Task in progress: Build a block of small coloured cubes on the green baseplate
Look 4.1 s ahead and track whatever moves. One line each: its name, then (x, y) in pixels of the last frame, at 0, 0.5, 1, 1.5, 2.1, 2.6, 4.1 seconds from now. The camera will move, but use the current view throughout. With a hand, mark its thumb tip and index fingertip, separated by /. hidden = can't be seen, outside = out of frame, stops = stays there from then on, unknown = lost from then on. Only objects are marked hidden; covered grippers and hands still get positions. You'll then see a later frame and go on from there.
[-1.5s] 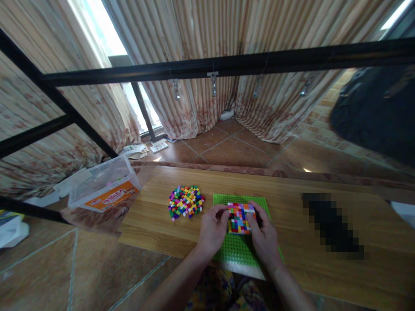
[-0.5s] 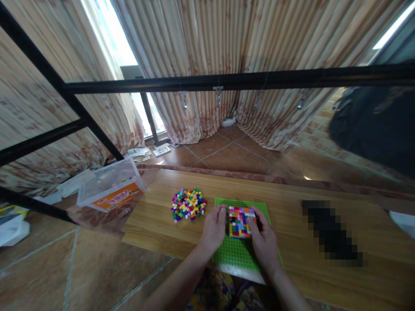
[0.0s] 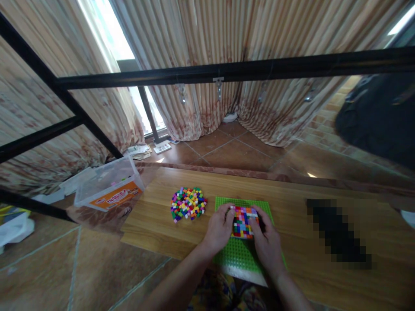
left hand: (232, 210)/(236, 206) (233, 210)/(239, 210) (232, 210)/(235, 207) (190, 223)/(196, 220) (191, 221)/(196, 222) (209, 227)/(215, 227) (234, 225)/(233, 223)

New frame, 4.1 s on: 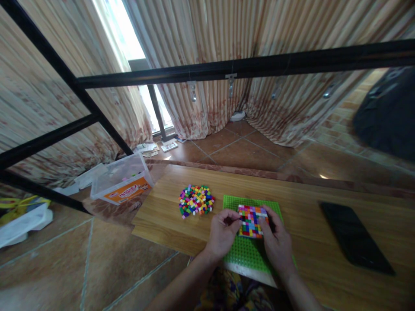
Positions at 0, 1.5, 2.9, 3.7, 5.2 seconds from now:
small green cube: hidden hidden hidden (212, 216) (238, 218)
left hand: (243, 223)/(242, 221) (242, 216)/(240, 220) (214, 214)/(218, 213) (211, 219)/(215, 220) (236, 222)/(242, 221)

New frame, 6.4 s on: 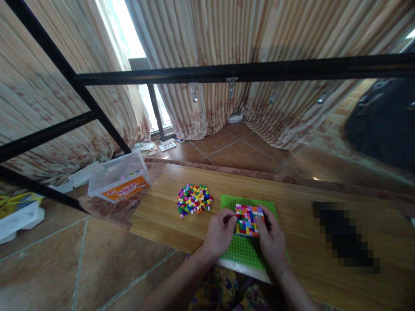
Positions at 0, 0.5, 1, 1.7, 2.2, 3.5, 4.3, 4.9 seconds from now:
left hand: (234, 218)/(237, 221) (239, 217)/(238, 214) (239, 217)/(239, 203) (239, 217)/(240, 204) (244, 225)/(240, 205) (242, 224)/(240, 206) (206, 211)/(211, 208) (208, 211)/(211, 212)

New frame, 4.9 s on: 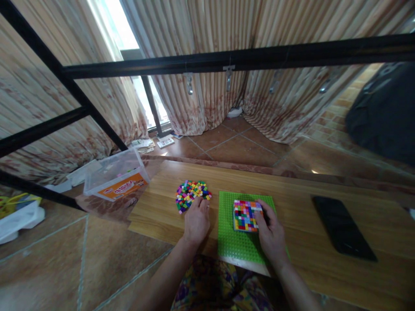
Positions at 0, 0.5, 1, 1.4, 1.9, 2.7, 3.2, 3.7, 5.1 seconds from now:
left hand: (206, 207)/(210, 207) (230, 222)/(235, 224) (234, 223)/(237, 224) (235, 223)/(238, 224) (235, 222)/(240, 225) (236, 219)/(235, 223) (237, 219)/(237, 223) (237, 219)/(237, 222) (239, 216)/(236, 219)

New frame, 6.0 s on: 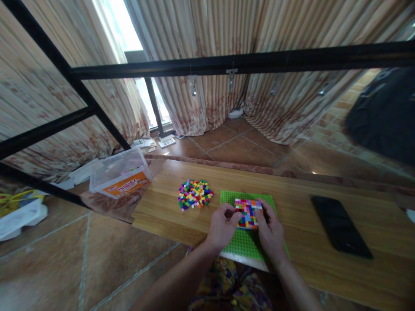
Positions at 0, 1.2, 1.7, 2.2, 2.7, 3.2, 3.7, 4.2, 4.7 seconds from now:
left hand: (240, 214)/(237, 217) (239, 214)/(237, 202) (240, 214)/(240, 207) stops

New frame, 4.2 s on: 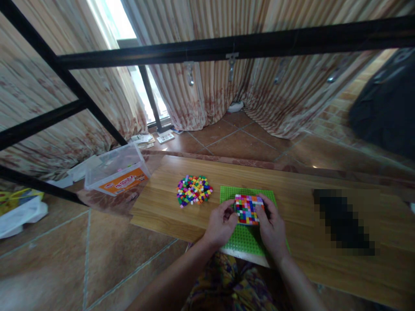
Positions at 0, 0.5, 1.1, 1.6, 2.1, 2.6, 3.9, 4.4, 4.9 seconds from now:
small pale pink cube: (182, 206) (182, 206) (182, 206) (182, 206) (182, 206) (182, 206) hidden (235, 216) (238, 215)
left hand: (237, 215)/(239, 203) (237, 215)/(239, 203) (237, 215)/(239, 203) (237, 215)/(239, 203) (240, 215)/(239, 203) (240, 215)/(239, 204) (187, 210)/(189, 213) (232, 220)/(236, 221) (237, 219)/(241, 220)

